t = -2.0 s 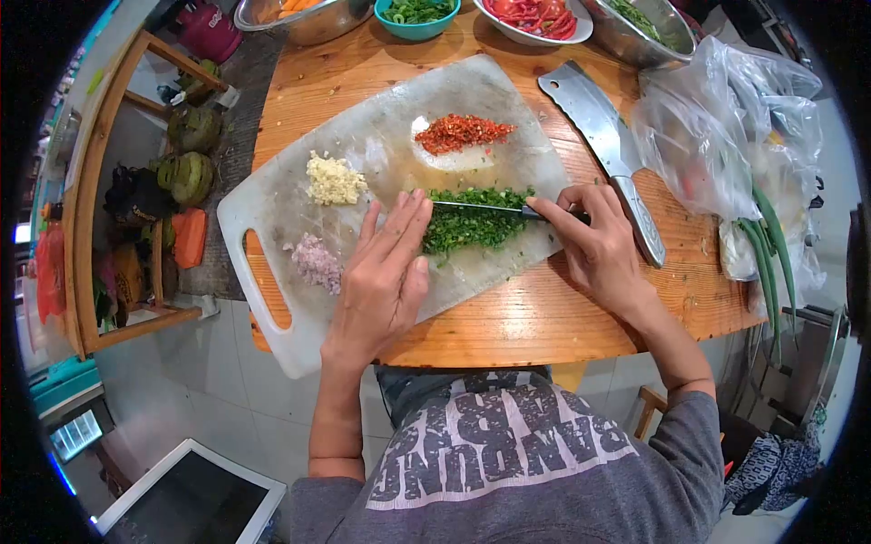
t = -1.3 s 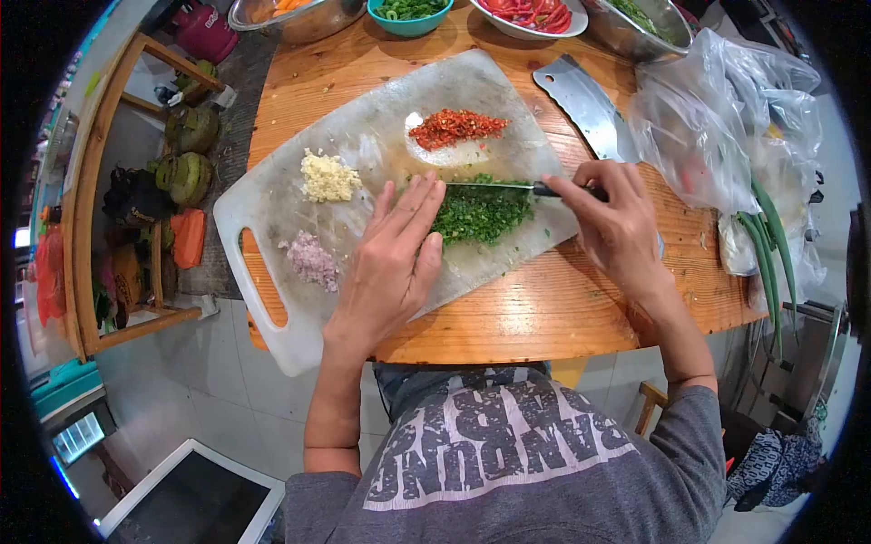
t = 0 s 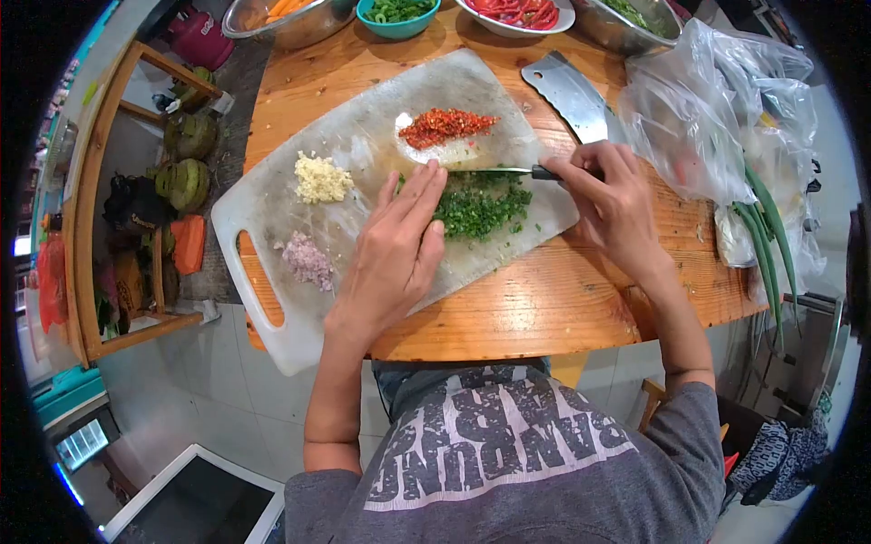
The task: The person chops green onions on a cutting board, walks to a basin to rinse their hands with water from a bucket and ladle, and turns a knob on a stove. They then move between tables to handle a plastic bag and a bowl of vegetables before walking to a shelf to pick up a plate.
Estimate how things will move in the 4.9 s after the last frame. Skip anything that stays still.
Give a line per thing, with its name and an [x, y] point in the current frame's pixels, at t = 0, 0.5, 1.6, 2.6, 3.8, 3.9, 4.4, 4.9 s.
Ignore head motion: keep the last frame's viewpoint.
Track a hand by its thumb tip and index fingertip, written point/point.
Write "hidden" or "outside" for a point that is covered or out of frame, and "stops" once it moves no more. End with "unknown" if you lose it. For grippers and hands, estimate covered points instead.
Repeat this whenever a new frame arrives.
black-handled kitchen knife: [521, 170] [520, 192] [488, 239] [496, 151] [520, 210] [542, 200] [517, 187] [485, 208]
left hand: [429, 227]/[445, 170] [403, 242]/[429, 180] [369, 287]/[396, 223] [367, 275]/[379, 202] [380, 278]/[396, 205] [381, 276]/[395, 203] [377, 279]/[391, 207] [400, 263]/[394, 196]
right hand: [578, 195]/[553, 163] [578, 222]/[555, 186] [542, 268]/[518, 232] [556, 164]/[528, 138] [581, 224]/[559, 197] [605, 212]/[581, 185] [582, 184]/[548, 161] [545, 241]/[514, 197]

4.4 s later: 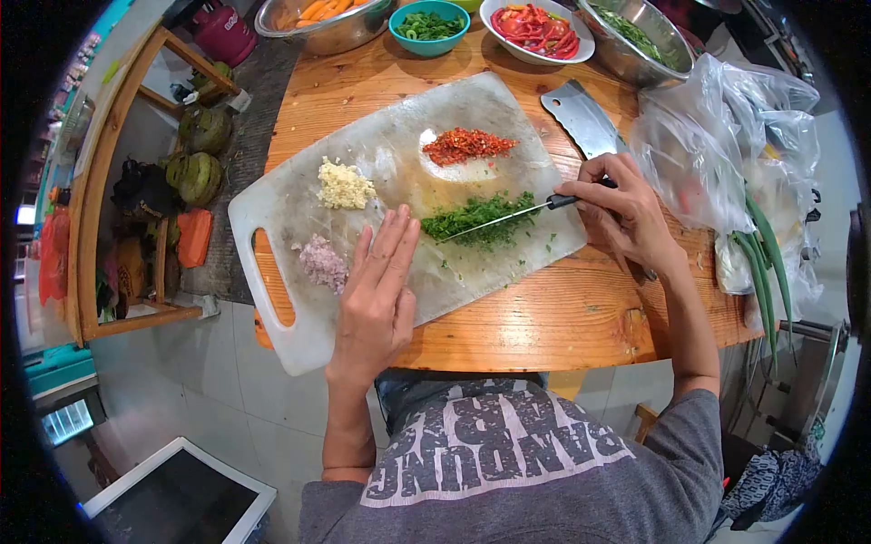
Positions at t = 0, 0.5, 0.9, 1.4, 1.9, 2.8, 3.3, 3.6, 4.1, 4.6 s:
black-handled kitchen knife: [532, 208] [503, 226] [497, 227] [510, 218] [523, 207] [510, 239] [524, 219] [523, 205] stops
left hand: [394, 286]/[415, 218] [418, 273]/[417, 208] [409, 265]/[412, 207] [416, 258]/[423, 204] [426, 261]/[436, 205] [411, 261]/[430, 212] [421, 253]/[444, 206] [423, 250]/[443, 202] [420, 244]/[436, 196] [421, 246]/[444, 197]
right hand: [593, 209]/[563, 186] [556, 261]/[531, 217] [546, 264]/[522, 220] [562, 243]/[537, 208] [582, 225]/[556, 196] [560, 274]/[542, 237] [578, 242]/[558, 211] [576, 229]/[553, 198] [580, 219]/[556, 190] [574, 214]/[550, 187]

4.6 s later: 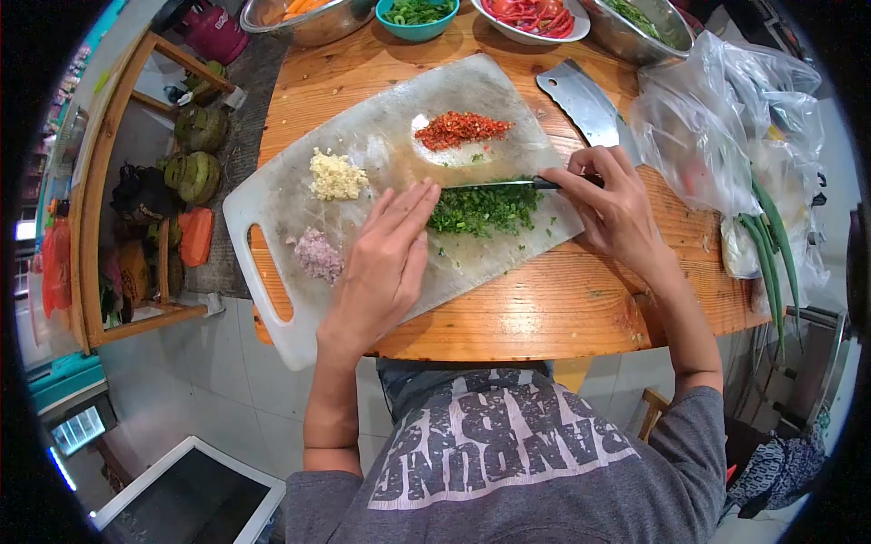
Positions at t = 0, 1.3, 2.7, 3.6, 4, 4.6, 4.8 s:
black-handled kitchen knife: [521, 182] [536, 231] [489, 146] [542, 164] [542, 172] [493, 241] [540, 221]
left hand: [415, 235]/[437, 183] [402, 256]/[430, 204] [380, 266]/[369, 206] [384, 264]/[371, 204] [384, 266]/[377, 205] [390, 248]/[400, 172] [393, 247]/[403, 170]
right hand: [574, 196]/[547, 169] [589, 241]/[572, 216] [539, 143]/[515, 125] [592, 178]/[573, 148] [594, 185]/[575, 156] [530, 273]/[527, 240] [581, 262]/[577, 226]

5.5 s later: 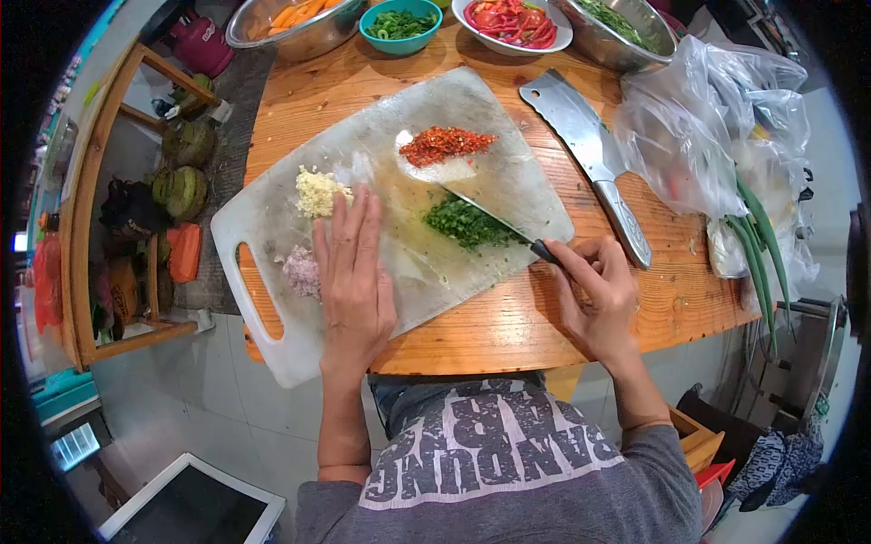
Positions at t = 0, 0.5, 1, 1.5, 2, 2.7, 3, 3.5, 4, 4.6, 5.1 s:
black-handled kitchen knife: [520, 235] [499, 225] [500, 228] [502, 238] [539, 257] [540, 245] [522, 245] [509, 244] [529, 242] [573, 270] [551, 234]
pile of chopped green onions: [471, 222] [451, 223] [452, 223] [457, 224] stops
left hand: [371, 272]/[372, 194] [485, 297]/[516, 247] [505, 310]/[512, 245] [508, 308]/[491, 229] [495, 292]/[448, 211] [434, 237]/[438, 225] [467, 289]/[510, 226] [480, 295]/[515, 226] [471, 292]/[479, 213] [428, 242]/[452, 220] [429, 235]/[439, 223]
right hand: [557, 270]/[553, 241] [545, 256]/[537, 225] [543, 259]/[533, 230] [546, 266]/[539, 238] [586, 284]/[580, 257] [591, 281]/[578, 258] [583, 277]/[560, 256] [573, 277]/[542, 251] [592, 274]/[567, 254] [614, 270]/[605, 251] [593, 234]/[581, 215]

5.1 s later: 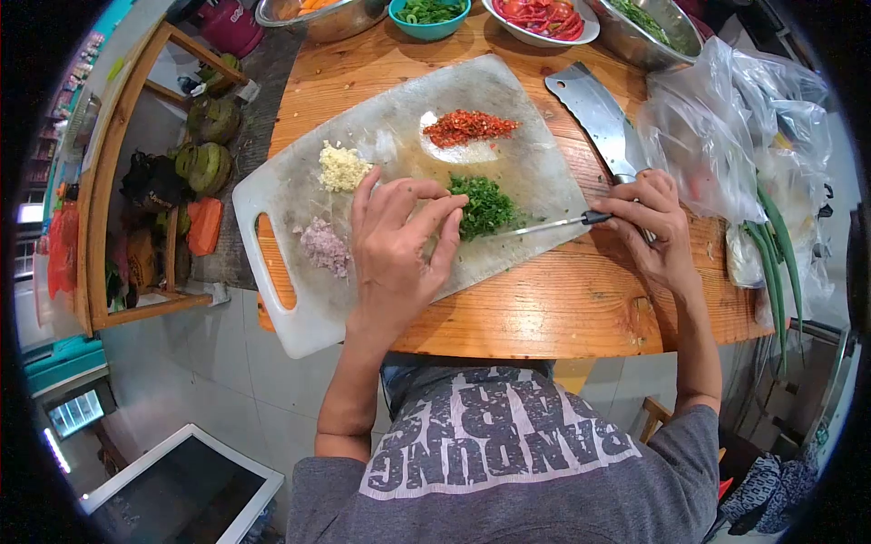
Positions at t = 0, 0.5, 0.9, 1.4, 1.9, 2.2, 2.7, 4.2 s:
black-handled kitchen knife: [569, 222] [557, 206] [533, 155] [511, 152] [551, 145] [545, 172] [543, 170] [597, 220]
left hand: [448, 212]/[458, 201] [437, 207]/[446, 198] [389, 240]/[414, 210] [384, 249]/[400, 199] [396, 247]/[407, 195] [404, 251]/[411, 186] [428, 244]/[433, 181] [438, 201]/[454, 168]
right hand: [611, 225]/[600, 205] [604, 208]/[594, 187] [582, 162]/[569, 143] [551, 148]/[530, 134] [600, 151]/[587, 130] [592, 175]/[579, 153] [595, 176]/[584, 155] [629, 251]/[636, 227]

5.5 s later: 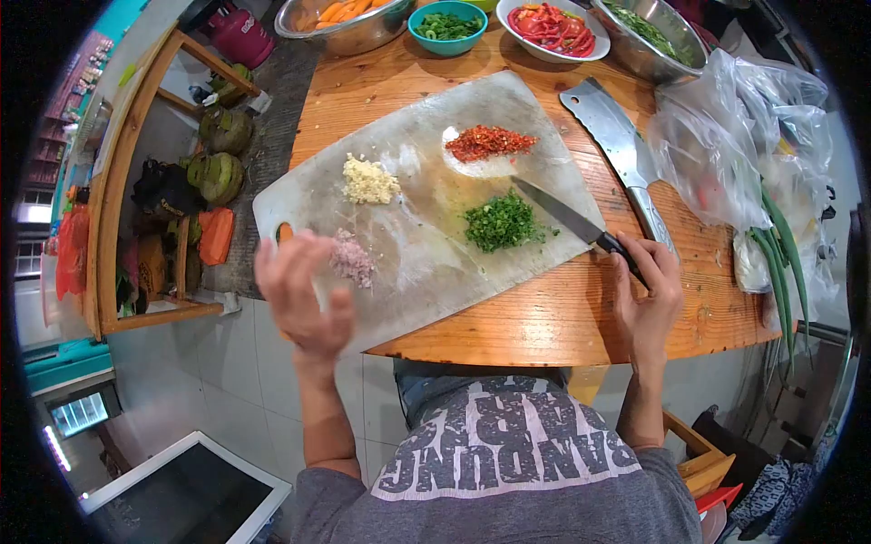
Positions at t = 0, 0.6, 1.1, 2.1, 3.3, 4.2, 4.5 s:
black-handled kitchen knife: [587, 230] [583, 208] [529, 289] [545, 245] [547, 238] [551, 234] [543, 233]
white plastic cutting board: [433, 212] [437, 219] [437, 250] [444, 242] stops
left hand: [344, 282]/[318, 235] [249, 197]/[250, 170] [251, 273]/[240, 243] [502, 303]/[471, 213] [529, 327]/[475, 209] unknown
right hand: [623, 258]/[627, 234] [610, 238]/[612, 221] [569, 313]/[571, 289] [584, 271]/[576, 237] [588, 266]/[576, 233] [592, 258]/[576, 230] [586, 259]/[569, 230]

